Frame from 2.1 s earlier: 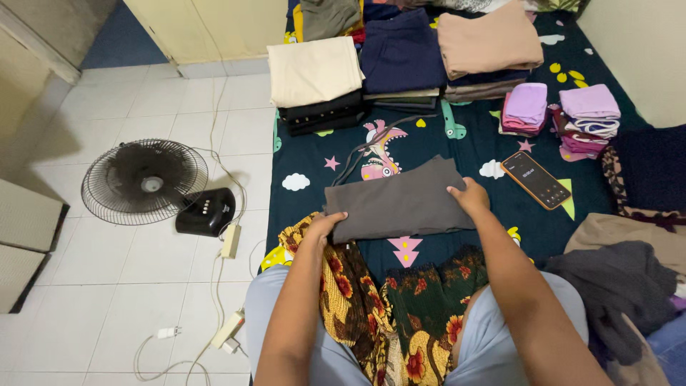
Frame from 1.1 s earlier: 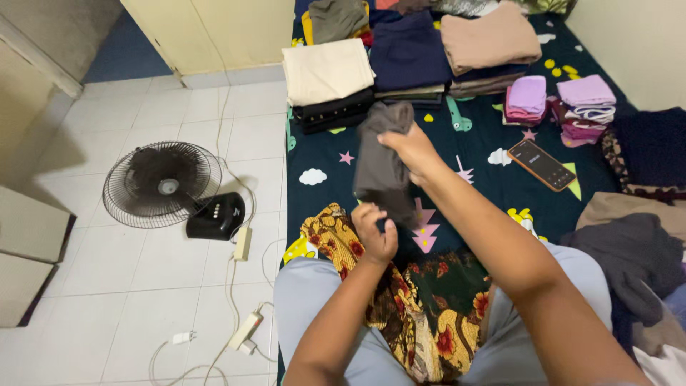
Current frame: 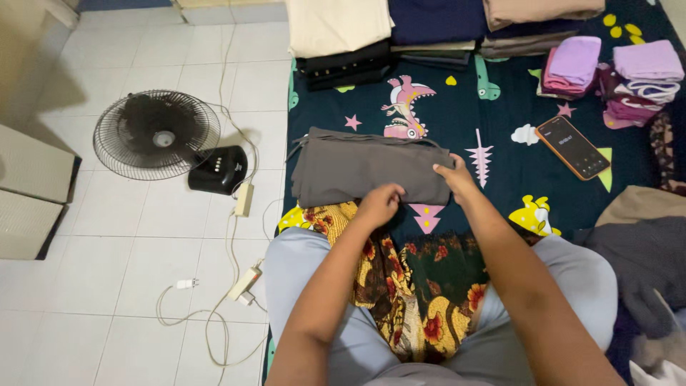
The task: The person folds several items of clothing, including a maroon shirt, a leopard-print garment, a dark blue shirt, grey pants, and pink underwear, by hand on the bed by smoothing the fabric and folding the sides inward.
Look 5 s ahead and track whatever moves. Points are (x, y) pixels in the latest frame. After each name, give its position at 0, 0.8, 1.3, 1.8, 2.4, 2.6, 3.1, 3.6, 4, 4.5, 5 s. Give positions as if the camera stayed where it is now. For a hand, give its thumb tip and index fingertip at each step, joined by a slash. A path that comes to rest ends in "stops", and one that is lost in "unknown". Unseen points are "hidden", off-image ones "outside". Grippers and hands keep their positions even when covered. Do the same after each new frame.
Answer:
grey pants: (370, 169) (431, 171) (438, 186) (437, 185) (438, 189) (439, 188) (433, 181) (431, 181) (431, 179) (435, 188) (438, 182)
left hand: (397, 205)/(403, 196) (383, 207)/(376, 174) (396, 216)/(380, 186) (408, 199)/(391, 176) (421, 169)/(416, 163) (385, 154)/(383, 163) (481, 176)/(478, 174) (461, 204)/(453, 195) (439, 194)/(441, 169) (435, 201)/(440, 176) (439, 199)/(445, 174)
right hand: (436, 165)/(448, 155) (494, 179)/(511, 157) (494, 199)/(512, 165) (480, 167)/(477, 161) (498, 170)/(494, 176) (498, 180)/(494, 187) (486, 155)/(479, 159) (457, 167)/(454, 165) (447, 189)/(443, 178) (490, 188)/(523, 182) (496, 179)/(490, 180)

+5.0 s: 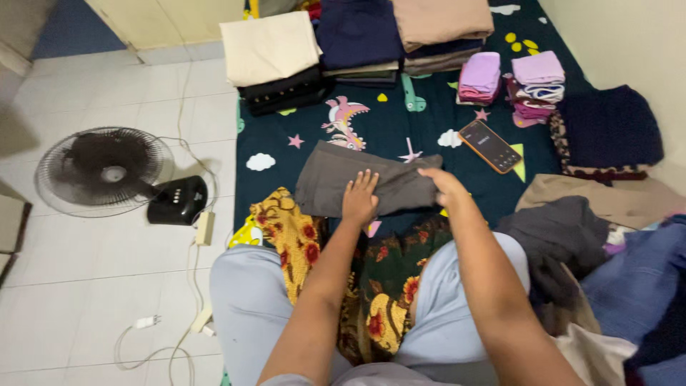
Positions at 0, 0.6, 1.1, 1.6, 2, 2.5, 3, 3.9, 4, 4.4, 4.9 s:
grey pants: (370, 181) (387, 188) (383, 187) (383, 190) (380, 190) (385, 193) (412, 190) (643, 83) (608, 118) (615, 114) (625, 112)
left hand: (373, 196)/(374, 172) (417, 213)/(416, 193) (395, 237)/(406, 227) (373, 201)/(372, 177) (368, 205)/(368, 180) (364, 207)/(362, 183) (358, 205)/(357, 186) (441, 206)/(442, 182) (441, 204)/(442, 180) (441, 204)/(442, 181) (444, 207)/(446, 184)
right hand: (418, 170)/(415, 172) (413, 156)/(418, 145) (371, 192)/(362, 178) (380, 175)/(384, 154) (396, 167)/(416, 150) (400, 184)/(393, 191) (429, 187)/(421, 185) (652, 108)/(638, 99) (622, 125)/(616, 121) (619, 130)/(655, 147) (573, 108)/(606, 90)

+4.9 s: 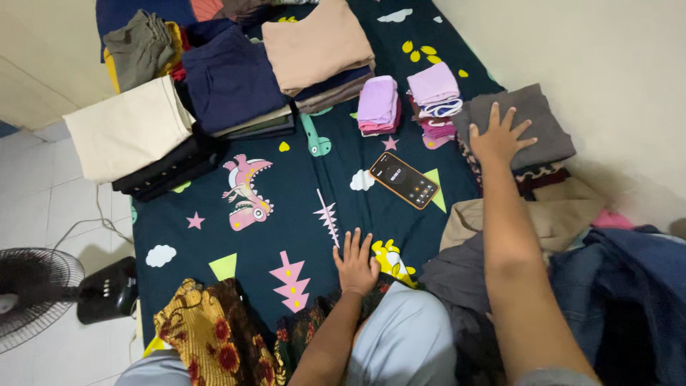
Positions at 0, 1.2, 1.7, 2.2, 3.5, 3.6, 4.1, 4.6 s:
grey pants: (517, 129) (490, 129) stops
pink underwear: outside outside outside outside (196, 375) (229, 337) (213, 311) (211, 325)
left hand: (373, 260)/(369, 235) (364, 269)/(366, 251) outside outside (214, 333)/(204, 323) (234, 316)/(230, 301) (268, 296)/(254, 273) (198, 294)/(193, 284)
right hand: (472, 129)/(498, 104) outside outside outside (286, 295)/(269, 288) (301, 287)/(291, 277) (274, 273)/(271, 268) (289, 260)/(284, 251)

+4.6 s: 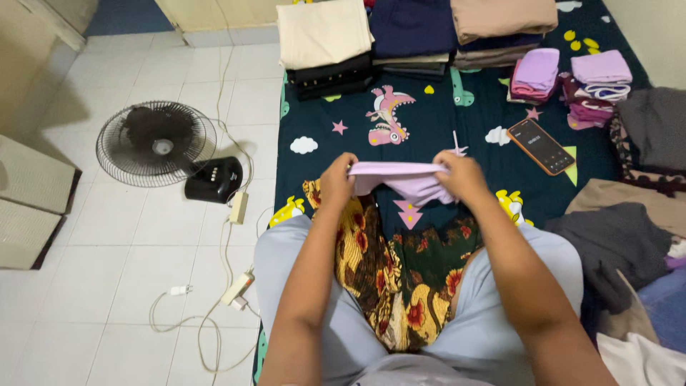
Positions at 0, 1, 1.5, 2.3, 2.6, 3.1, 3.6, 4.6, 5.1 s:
pink underwear: (401, 179) (408, 150) (411, 108) (401, 170) (394, 187) (398, 179) (401, 179) (412, 187) (419, 179)
left hand: (352, 172)/(354, 160) (329, 132)/(326, 132) (325, 116)/(326, 111) (327, 194)/(336, 184) (320, 197)/(320, 192) (334, 159)/(329, 159) (350, 174)/(348, 160) (347, 178)/(345, 177) (361, 167)/(355, 143)
right hand: (438, 173)/(436, 164) (491, 117)/(496, 114) (519, 106)/(521, 98) (477, 189)/(471, 182) (481, 199)/(477, 194) (470, 161)/(463, 155) (440, 172)/(440, 162) (468, 175)/(468, 175) (471, 176)/(472, 179)

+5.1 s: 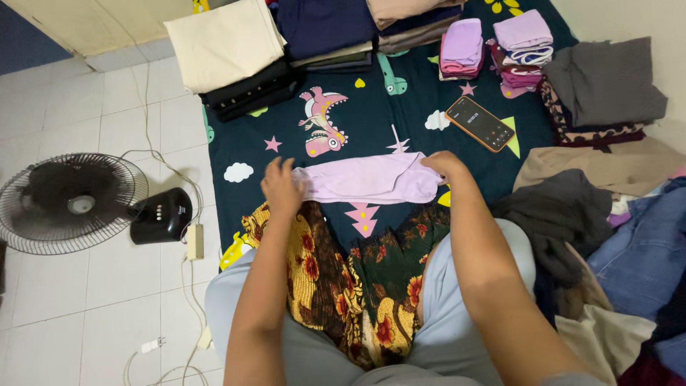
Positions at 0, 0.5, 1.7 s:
left hand: (304, 182)/(291, 160) (403, 201)/(395, 171) (328, 177)/(313, 167)
right hand: (419, 161)/(422, 162) (425, 150)/(423, 150) (369, 179)/(366, 160)

